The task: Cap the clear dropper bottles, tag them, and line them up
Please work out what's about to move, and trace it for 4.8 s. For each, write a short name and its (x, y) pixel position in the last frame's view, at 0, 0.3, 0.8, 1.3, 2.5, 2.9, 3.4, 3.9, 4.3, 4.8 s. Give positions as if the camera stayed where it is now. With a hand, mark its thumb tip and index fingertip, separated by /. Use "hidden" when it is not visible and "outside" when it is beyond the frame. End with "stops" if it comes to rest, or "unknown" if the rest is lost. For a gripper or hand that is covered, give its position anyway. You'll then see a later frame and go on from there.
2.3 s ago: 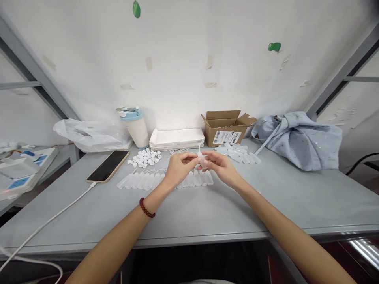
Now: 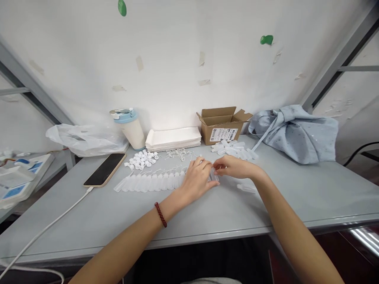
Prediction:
left hand: (220, 183)/(216, 169) (219, 185)/(213, 171) (217, 184)/(212, 172) (217, 184)/(212, 171) (203, 156)/(207, 158) (198, 161)/(200, 158) (199, 163)/(204, 156) (200, 165)/(209, 160) (200, 163)/(207, 158) (213, 170)/(209, 154)
right hand: (216, 172)/(215, 176) (216, 175)/(215, 178) (215, 175)/(215, 177) (216, 175)/(218, 178) (219, 162)/(217, 163) (203, 164)/(202, 163) (203, 162)/(206, 157) (206, 156)/(206, 152) (206, 157)/(208, 154) (205, 159)/(208, 156)

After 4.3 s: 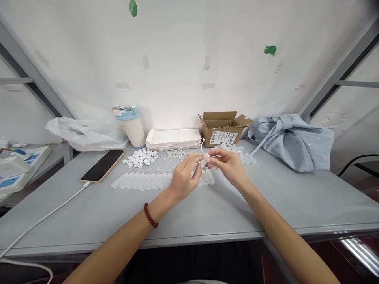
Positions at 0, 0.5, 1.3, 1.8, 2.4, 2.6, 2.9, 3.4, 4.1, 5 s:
clear dropper bottle: (202, 163) (204, 164) (217, 176) stops
left hand: (199, 165)/(207, 160) (212, 172)/(209, 156) (219, 183)/(215, 169) (219, 182)/(214, 171) (218, 183)/(216, 173) (218, 183)/(216, 173) (218, 184)/(216, 174) (216, 175)/(213, 165) (181, 161)/(186, 160) (192, 159)/(190, 157)
right hand: (206, 159)/(208, 156) (205, 161)/(208, 158) (221, 170)/(220, 175) (221, 173)/(224, 176) (221, 173)/(224, 176) (220, 172)/(223, 176) (218, 172)/(222, 177) (222, 162)/(219, 166) (226, 158)/(219, 152) (225, 158)/(217, 155)

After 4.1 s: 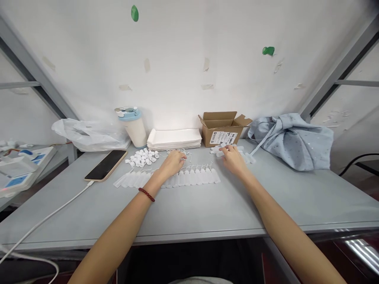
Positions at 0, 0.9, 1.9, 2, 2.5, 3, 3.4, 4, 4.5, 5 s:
clear dropper bottle: hidden (222, 155) (207, 156) (204, 156) (201, 158) (203, 161) (202, 159) (217, 162) (221, 175) (221, 177)
left hand: (182, 160)/(187, 160) (192, 158)/(191, 156) (196, 157)/(200, 157) (197, 157)/(200, 157) (197, 156)/(200, 154) (199, 161)/(207, 159) (204, 165)/(207, 152) (219, 169)/(219, 156) (223, 179)/(222, 172) (222, 181)/(221, 171)
right hand: (226, 157)/(219, 151) (225, 158)/(218, 155) (208, 154)/(205, 150) (210, 152)/(208, 151) (204, 160)/(206, 158) (202, 161)/(200, 152) (204, 159)/(206, 154) (224, 148)/(221, 153) (236, 163)/(238, 162) (237, 174)/(240, 168)

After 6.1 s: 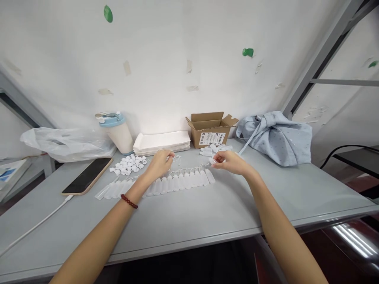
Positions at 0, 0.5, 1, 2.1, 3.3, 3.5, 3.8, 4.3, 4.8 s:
clear dropper bottle: (213, 162) (197, 163) (192, 167) (191, 161) (193, 166) (196, 165) (205, 159) (215, 173) (215, 176)
left hand: (171, 157)/(175, 157) (167, 161)/(173, 163) (169, 160)/(172, 164) (187, 164)/(188, 161) (197, 173)/(199, 159) (199, 171)/(201, 158) (208, 164)/(209, 153) (218, 178)/(216, 171) (217, 181)/(214, 178)
right hand: (212, 166)/(214, 164) (195, 167)/(197, 166) (189, 169)/(189, 167) (191, 165)/(188, 158) (194, 159)/(195, 160) (195, 158)/(196, 160) (213, 144)/(207, 152) (220, 155)/(213, 154) (222, 162)/(209, 156)

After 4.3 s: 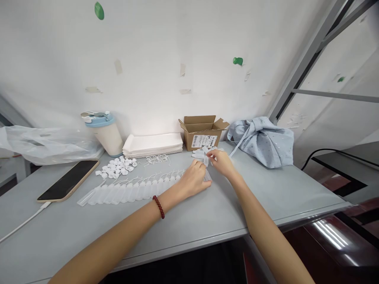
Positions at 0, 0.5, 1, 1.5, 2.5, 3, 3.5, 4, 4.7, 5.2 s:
clear dropper bottle: hidden hidden (207, 161) (211, 155) (195, 158) (194, 158) (194, 158) (191, 159) (179, 169) (180, 171)
left hand: (209, 180)/(208, 174) (209, 183)/(206, 180) (208, 184)/(208, 178) (198, 172)/(196, 166) (148, 165)/(153, 164) (146, 166)/(147, 172) (146, 162)/(150, 164) (152, 157)/(153, 160) (169, 163)/(170, 164) (174, 166)/(180, 167)
right hand: (212, 157)/(206, 157) (214, 164)/(201, 159) (215, 162)/(202, 156) (210, 157)/(204, 151) (193, 160)/(194, 157) (193, 161)/(193, 157) (192, 161)/(192, 157) (189, 163)/(189, 158) (180, 173)/(177, 164) (180, 174)/(175, 162)

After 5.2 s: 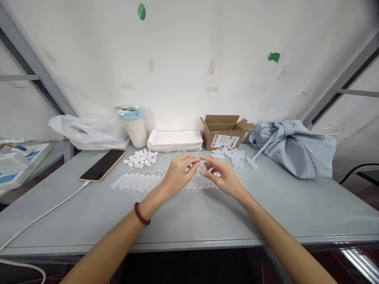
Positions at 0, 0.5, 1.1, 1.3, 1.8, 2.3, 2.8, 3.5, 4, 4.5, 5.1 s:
clear dropper bottle: (202, 168) (196, 168) (203, 170) (198, 178) (148, 216) (144, 212) stops
clear dropper bottle: hidden hidden hidden hidden hidden hidden hidden hidden (220, 161) (197, 168) (191, 174)
left hand: (198, 163)/(203, 164) (200, 166)/(204, 164) (205, 179)/(208, 166) (197, 184)/(202, 171) (142, 227)/(153, 206) (140, 221)/(149, 204) (148, 185)/(153, 177) (176, 162)/(176, 166) (168, 160)/(168, 161) (179, 167)/(179, 167) (185, 171)/(189, 172)
right hand: (203, 171)/(198, 159) (204, 170)/(201, 161) (203, 171)/(200, 164) (200, 176)/(196, 170) (218, 154)/(215, 157) (224, 150)/(222, 154) (222, 151)/(221, 151) (221, 159)/(214, 157) (220, 160)/(218, 162) (199, 172)/(204, 168) (192, 181)/(192, 171)

